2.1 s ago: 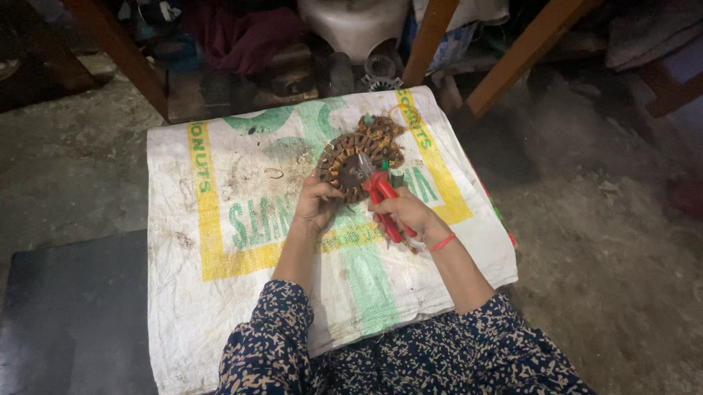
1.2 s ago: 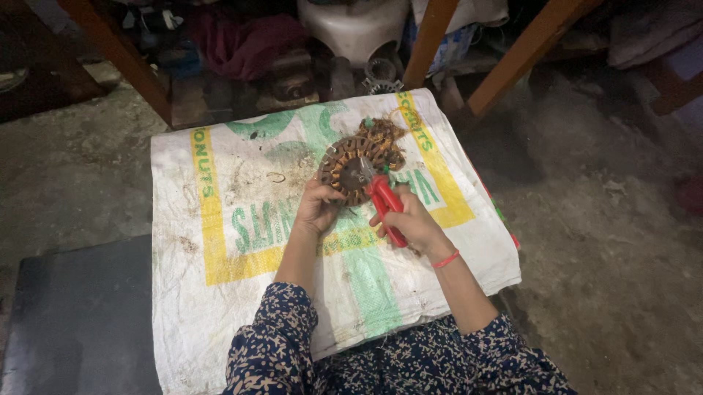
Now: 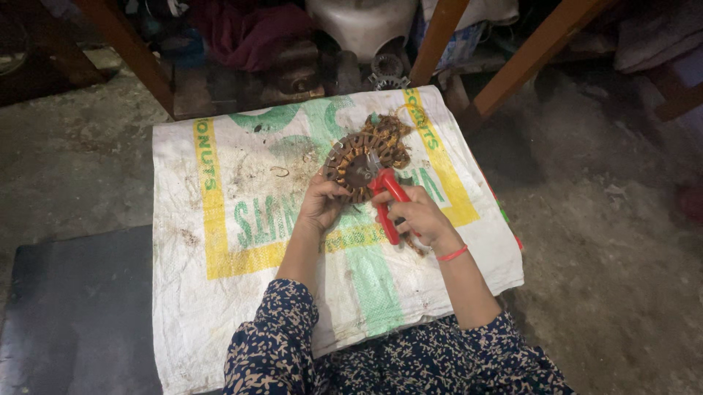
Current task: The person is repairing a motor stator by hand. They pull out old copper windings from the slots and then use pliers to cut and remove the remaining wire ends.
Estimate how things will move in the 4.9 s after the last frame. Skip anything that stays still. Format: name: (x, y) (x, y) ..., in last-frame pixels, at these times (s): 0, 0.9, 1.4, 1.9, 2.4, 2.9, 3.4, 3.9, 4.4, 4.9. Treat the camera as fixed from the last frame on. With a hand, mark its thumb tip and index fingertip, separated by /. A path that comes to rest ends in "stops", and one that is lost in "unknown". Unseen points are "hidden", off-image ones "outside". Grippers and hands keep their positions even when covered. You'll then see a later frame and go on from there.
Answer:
red-handled pliers: (387, 192) (392, 188) (396, 183) (387, 192) (386, 191) (387, 188) (388, 188) (401, 179) (385, 195) (385, 194)
right hand: (393, 215)/(375, 201) (400, 204)/(398, 201) (407, 201)/(401, 202) (388, 210)/(382, 206) (386, 207)/(382, 193) (378, 198)/(377, 204) (378, 190)/(382, 210) (398, 179)/(397, 202) (384, 215)/(376, 206) (386, 211)/(376, 207)

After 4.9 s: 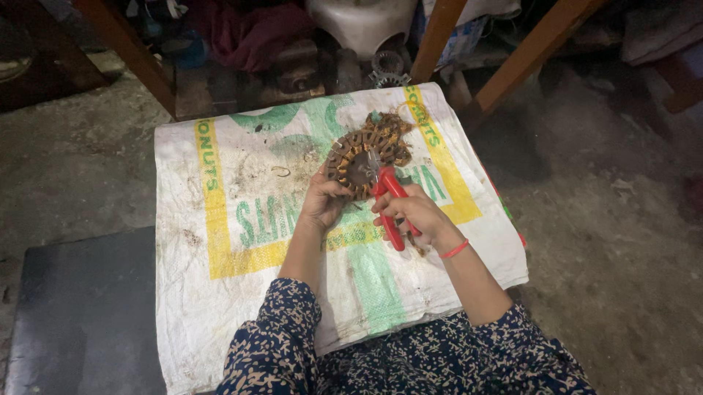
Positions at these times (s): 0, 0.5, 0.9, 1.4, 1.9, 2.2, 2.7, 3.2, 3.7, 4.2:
red-handled pliers: (388, 192) (388, 192) (395, 188) (390, 187) (402, 178) (406, 168) (393, 194) (458, 173) (463, 160) (442, 168)
right hand: (388, 209)/(378, 205) (384, 205)/(381, 203) (387, 195)/(385, 194) (378, 186)/(385, 206) (390, 176)/(399, 199) (399, 168)/(408, 189) (377, 194)/(378, 197) (449, 156)/(451, 155) (486, 133)/(466, 144) (440, 148)/(433, 146)

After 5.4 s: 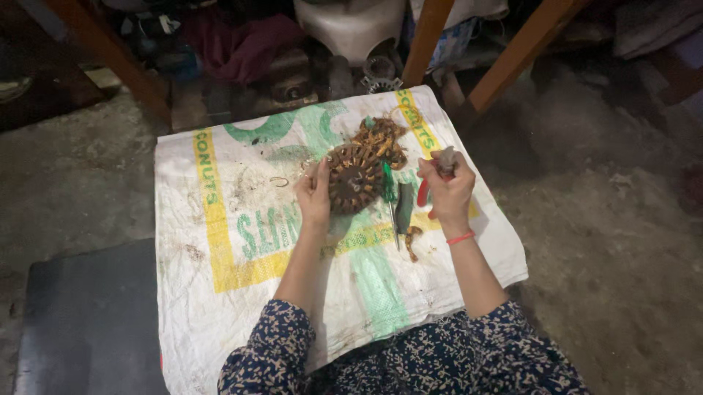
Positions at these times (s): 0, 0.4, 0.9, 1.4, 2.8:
red-handled pliers: (437, 178) (411, 167) (379, 202) (384, 196) (382, 194)
right hand: (423, 166)/(430, 163) (406, 192)/(416, 174) (396, 236)/(380, 223) (395, 226)/(380, 212) (366, 213)/(383, 217)

